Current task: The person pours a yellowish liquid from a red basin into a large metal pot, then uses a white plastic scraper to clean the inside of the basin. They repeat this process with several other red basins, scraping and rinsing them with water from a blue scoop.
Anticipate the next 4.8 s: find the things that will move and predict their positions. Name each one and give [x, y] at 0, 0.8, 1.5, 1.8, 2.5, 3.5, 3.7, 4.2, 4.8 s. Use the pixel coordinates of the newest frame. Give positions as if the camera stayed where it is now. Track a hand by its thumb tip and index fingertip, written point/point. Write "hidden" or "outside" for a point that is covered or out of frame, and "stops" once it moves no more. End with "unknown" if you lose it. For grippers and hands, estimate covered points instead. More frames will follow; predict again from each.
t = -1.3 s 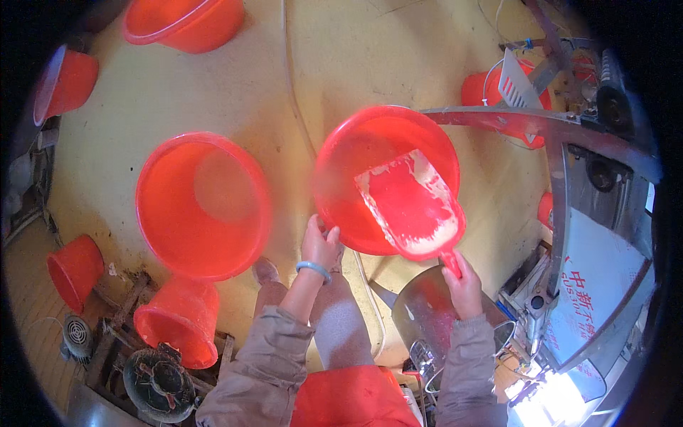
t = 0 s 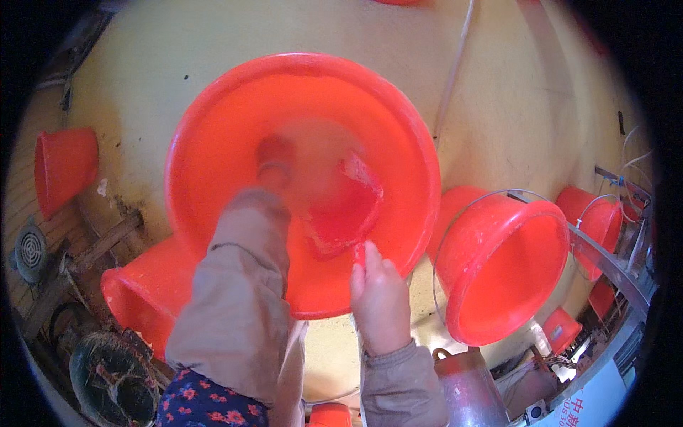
red plastic scoop: [346, 208] [354, 201] [354, 194] [341, 199] [339, 212] [339, 216] [347, 208] [335, 216] [348, 206]
left hand: [290, 152]/[285, 150] [347, 142]/[343, 140] [357, 154]/[353, 144] [317, 178]/[313, 172] [297, 176]/[291, 171] [308, 187]/[303, 182] [323, 231]/[321, 230] [279, 212]/[290, 203] [272, 164]/[266, 163]
right hand: [359, 269]/[371, 249] [357, 270]/[368, 247] [358, 265]/[368, 243] [355, 266]/[365, 243] [352, 269]/[363, 250] [352, 269]/[362, 253] [354, 267]/[365, 246] [349, 312]/[365, 270] [356, 275]/[362, 251]

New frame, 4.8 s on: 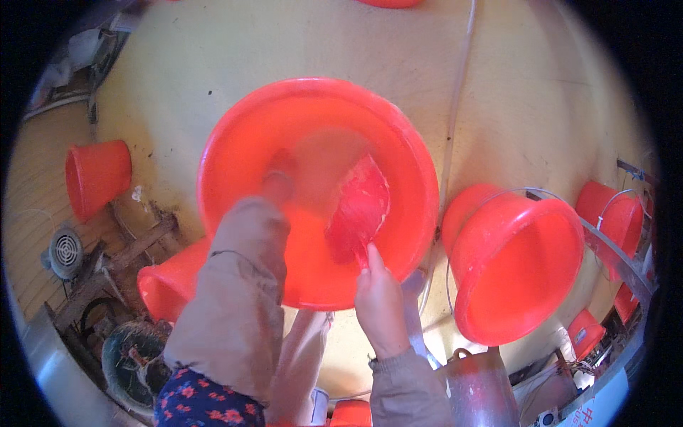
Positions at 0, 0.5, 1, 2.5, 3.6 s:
left hand: [296, 170]/[291, 169] [367, 213]/[375, 192] [323, 165]/[319, 159] [380, 214]/[381, 188] [309, 171]/[306, 173]

